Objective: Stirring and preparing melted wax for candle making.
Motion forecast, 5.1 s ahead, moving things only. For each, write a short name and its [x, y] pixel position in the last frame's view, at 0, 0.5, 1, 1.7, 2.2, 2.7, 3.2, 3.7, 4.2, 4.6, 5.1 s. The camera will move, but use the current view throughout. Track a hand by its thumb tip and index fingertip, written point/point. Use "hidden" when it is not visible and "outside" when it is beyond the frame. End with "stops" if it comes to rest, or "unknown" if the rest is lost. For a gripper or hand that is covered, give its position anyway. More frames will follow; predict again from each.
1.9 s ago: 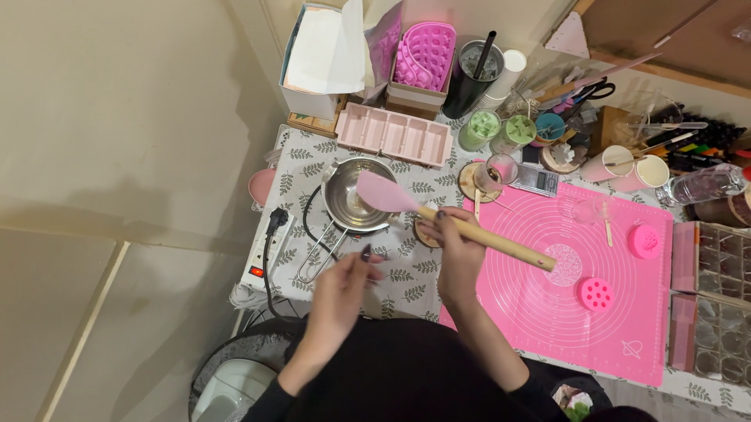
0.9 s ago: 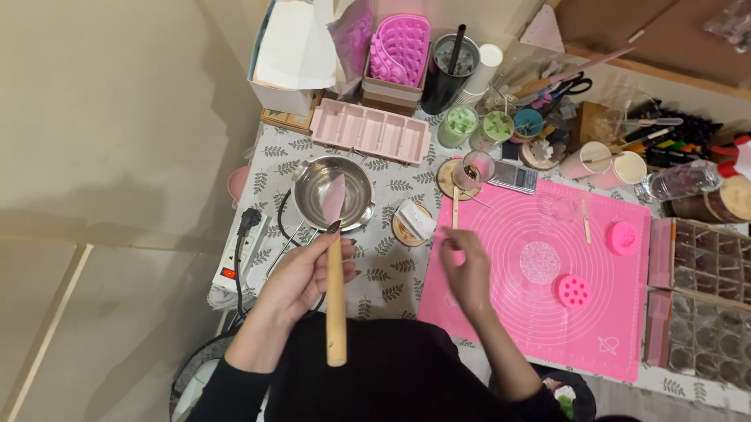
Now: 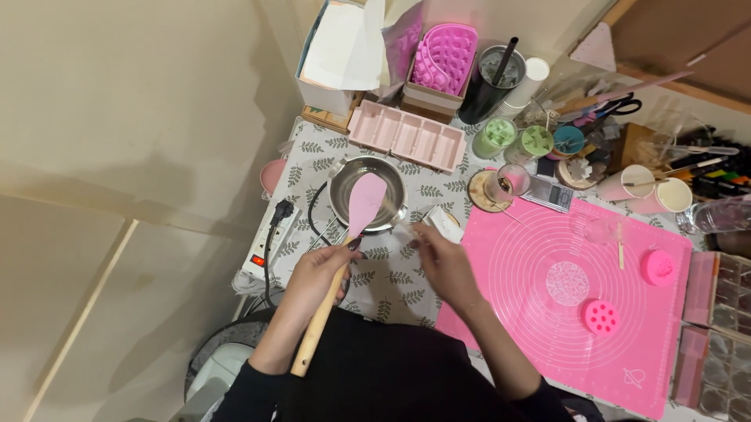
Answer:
pink silicone spatula with wooden handle: [338, 274] [328, 279] [322, 282] [324, 282] [325, 285] [323, 288] [328, 292] [331, 289] [333, 283] [331, 288] [329, 291]
flat wooden craft stick: [401, 223] [381, 212] [385, 197] [370, 205] [369, 216] [382, 198] [391, 196] [387, 210] [398, 214] [390, 197] [386, 204]
left hand: [349, 251]/[361, 259] [337, 256]/[351, 269] [333, 258]/[345, 269] [333, 257]/[347, 270] [339, 262]/[349, 274] [337, 264]/[350, 275] [343, 270]/[344, 287] [344, 268]/[349, 282] [347, 263]/[346, 281] [342, 267]/[352, 276] [347, 271]/[349, 285]
right hand: [420, 241]/[417, 226] [403, 237]/[395, 216] [402, 222]/[397, 202] [395, 230]/[387, 207] [401, 242]/[385, 220] [402, 220]/[394, 201] [403, 206]/[396, 207] [395, 215]/[392, 225] [414, 225]/[404, 228] [406, 210]/[403, 212] [387, 208]/[393, 208]

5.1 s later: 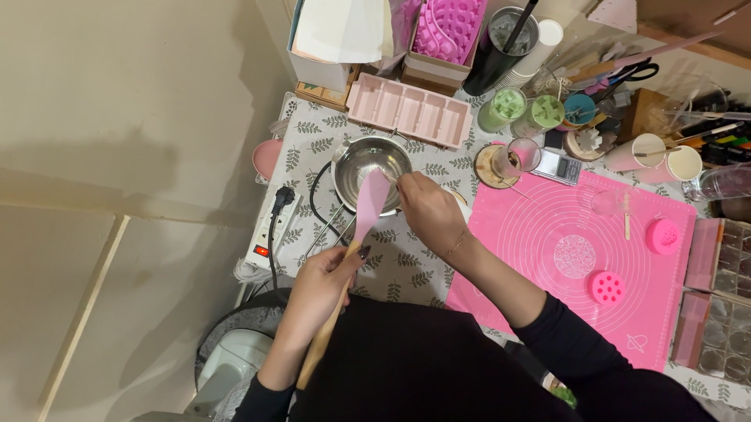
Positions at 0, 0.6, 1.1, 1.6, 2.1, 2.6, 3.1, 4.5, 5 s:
right hand: [399, 189]/[406, 188] [415, 189]/[418, 185] [412, 189]/[398, 191] [413, 204]/[410, 204] [425, 193]/[422, 197] [404, 193]/[402, 185] [413, 186]/[410, 177] [411, 193]/[405, 183] [416, 177]/[411, 171]

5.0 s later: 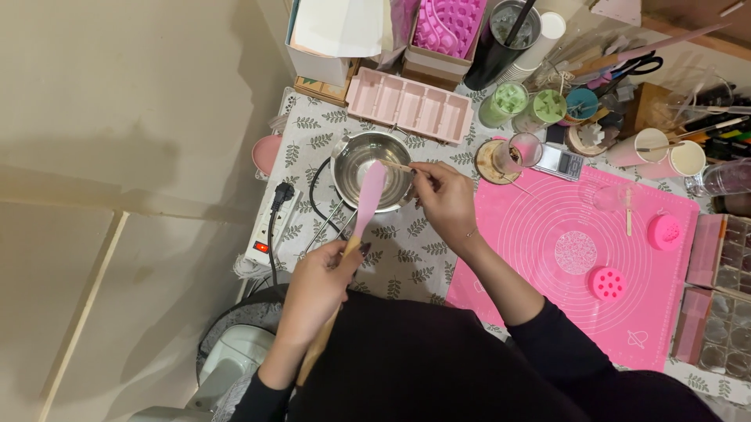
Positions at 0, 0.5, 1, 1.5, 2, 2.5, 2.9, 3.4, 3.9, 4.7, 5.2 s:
pink silicone spatula with wooden handle: [343, 272] [344, 274] [346, 275] [347, 274] [348, 274] [344, 267] [351, 271] [354, 272] [351, 267] [350, 264] [348, 257]
flat wooden craft stick: [400, 168] [395, 171] [383, 173] [389, 174] [387, 184] [396, 189] [370, 185] [385, 201] [407, 192] [388, 194] [406, 178]
left hand: [361, 251]/[364, 259] [364, 252]/[358, 262] [365, 252]/[361, 257] [365, 252]/[361, 257] [367, 250]/[361, 261] [361, 244]/[360, 257] [368, 248]/[369, 254] [373, 249]/[373, 259] [370, 246]/[372, 258] [369, 245]/[371, 255] [360, 236]/[354, 240]
right hand: [418, 173]/[412, 167] [402, 180]/[396, 168] [398, 184]/[392, 173] [402, 184]/[397, 175] [401, 201]/[395, 188] [410, 218]/[405, 201] [395, 216]/[385, 199] [411, 232]/[402, 212] [429, 221]/[424, 201] [418, 207]/[413, 208] [427, 210]/[421, 195]

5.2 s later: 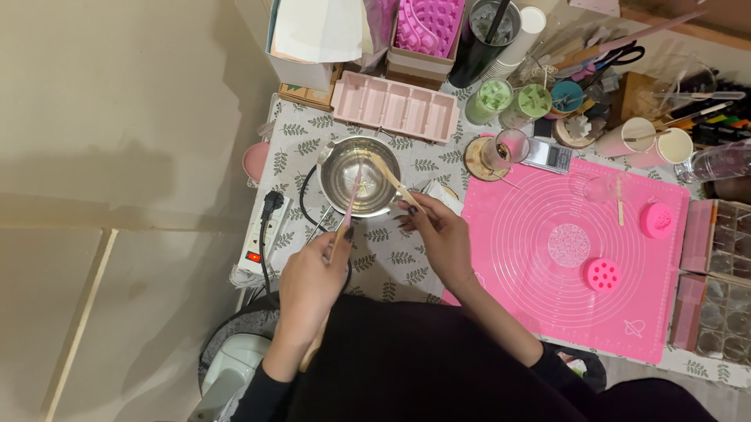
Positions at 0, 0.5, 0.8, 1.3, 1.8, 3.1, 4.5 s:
flat wooden craft stick: [392, 179] [388, 204] [386, 187] [375, 197] [377, 189] [364, 198] [377, 181]
left hand: [346, 239]/[342, 243] [348, 251]/[344, 244] [350, 257]/[343, 249] [347, 256]/[343, 242] [349, 257]/[345, 242] [351, 253]/[346, 240] [350, 251]/[349, 237]
right hand: [414, 211]/[408, 196] [416, 226]/[409, 212] [415, 209]/[409, 191] [413, 214]/[405, 199] [408, 215]/[397, 196] [396, 219]/[383, 204] [406, 204]/[395, 188]

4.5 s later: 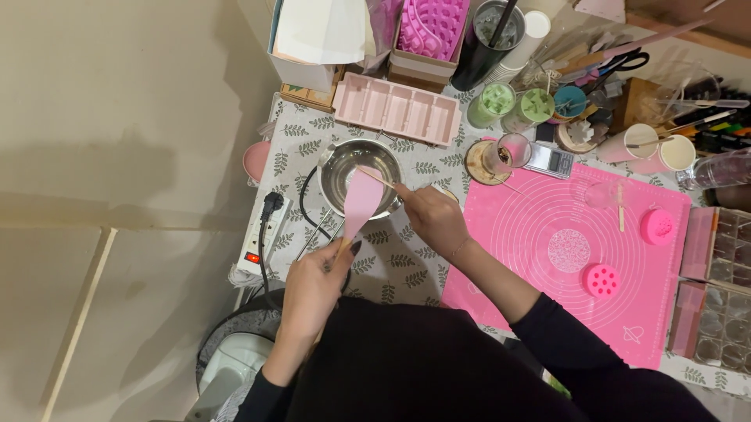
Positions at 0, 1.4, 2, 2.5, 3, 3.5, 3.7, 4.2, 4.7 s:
flat wooden craft stick: [379, 179] [380, 178] [383, 171] [386, 175] [386, 184] [390, 173] [381, 180] [385, 189] [396, 187]
right hand: [408, 203]/[397, 187] [401, 199]/[394, 184] [401, 194]/[398, 181] [399, 181]/[397, 188] [401, 196]/[400, 203] [403, 196]/[404, 200] [394, 198]/[397, 195] [399, 212]/[405, 211] [409, 200]/[409, 201]

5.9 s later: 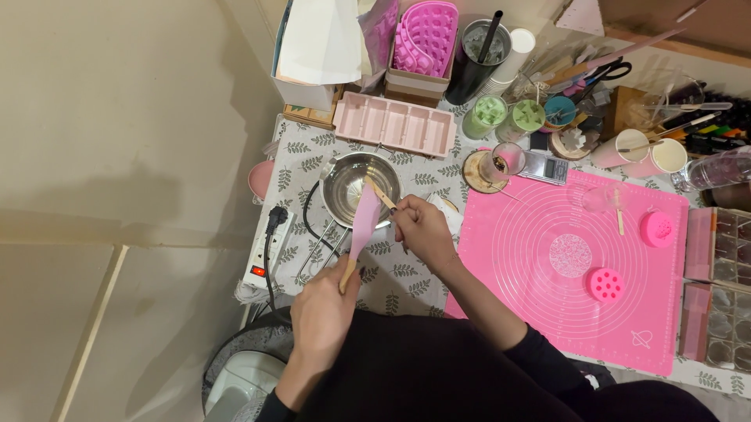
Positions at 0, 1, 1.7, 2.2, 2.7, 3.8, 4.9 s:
pink silicone spatula with wooden handle: [347, 273] [334, 276] [330, 280] [326, 283] [323, 285] [327, 283] [332, 282]
flat wooden craft stick: [383, 197] [380, 225] [384, 215] [395, 197] [392, 193] [401, 190] [434, 183]
left hand: [354, 275]/[347, 257] [349, 262]/[340, 247] [347, 264]/[344, 248] [341, 268]/[337, 253] [338, 269]/[330, 252] [329, 264]/[347, 268] [339, 267]/[350, 271]
right hand: [396, 213]/[395, 219] [405, 243]/[406, 249] [412, 233]/[410, 228] [418, 220]/[420, 221] [417, 219]/[411, 224] [428, 220]/[421, 222] [461, 216]/[452, 209]

